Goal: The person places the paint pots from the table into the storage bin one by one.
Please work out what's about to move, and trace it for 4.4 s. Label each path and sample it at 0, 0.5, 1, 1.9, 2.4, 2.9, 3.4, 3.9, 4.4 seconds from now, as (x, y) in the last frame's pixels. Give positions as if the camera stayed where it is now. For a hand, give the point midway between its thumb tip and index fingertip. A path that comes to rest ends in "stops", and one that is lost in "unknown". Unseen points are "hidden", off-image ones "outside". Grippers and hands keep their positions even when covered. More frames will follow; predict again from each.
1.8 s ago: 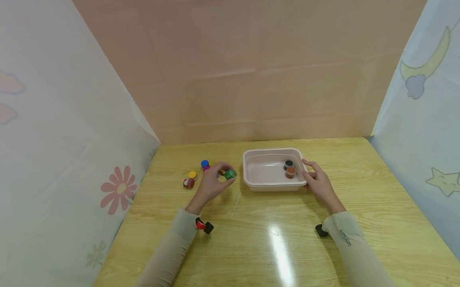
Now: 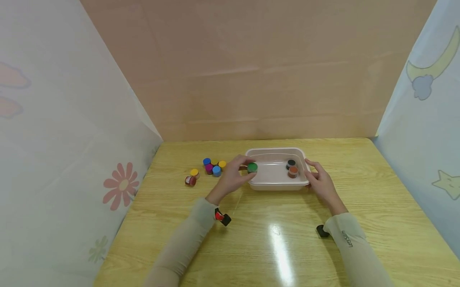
green paint pot: (252, 167) (263, 168) (274, 167) (292, 170) (295, 171) (297, 174) stops
left hand: (260, 169) (272, 169) (282, 169) (302, 173) (305, 175) (307, 176) (307, 178) stops

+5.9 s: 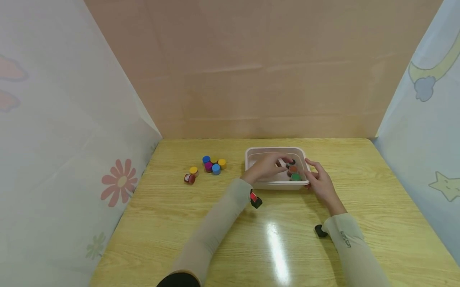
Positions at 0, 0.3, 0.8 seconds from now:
left hand: (296, 167) (284, 157) (258, 150)

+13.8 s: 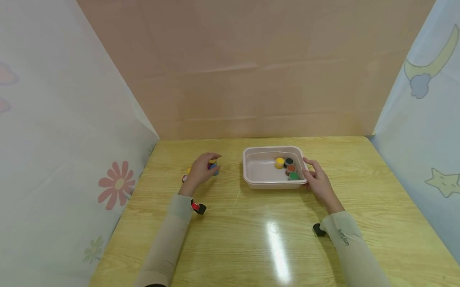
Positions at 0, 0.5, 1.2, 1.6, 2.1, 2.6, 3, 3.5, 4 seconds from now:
light blue paint pot: (214, 169) (215, 169) (215, 171) (217, 172) (217, 172) (219, 168) (223, 166) (226, 164) (228, 164)
left hand: (223, 162) (218, 167) (221, 171) (223, 174) (224, 174) (226, 169) (230, 166) (232, 164) (235, 164)

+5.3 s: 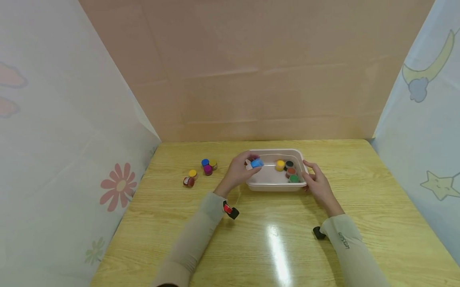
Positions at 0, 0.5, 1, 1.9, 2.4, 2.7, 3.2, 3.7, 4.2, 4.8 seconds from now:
light blue paint pot: (257, 163) (271, 163) (281, 164) (282, 167) (281, 170) stops
left hand: (264, 163) (280, 163) (289, 164) (290, 168) (290, 171) (290, 171) (288, 172) (289, 172) (289, 171) (280, 163)

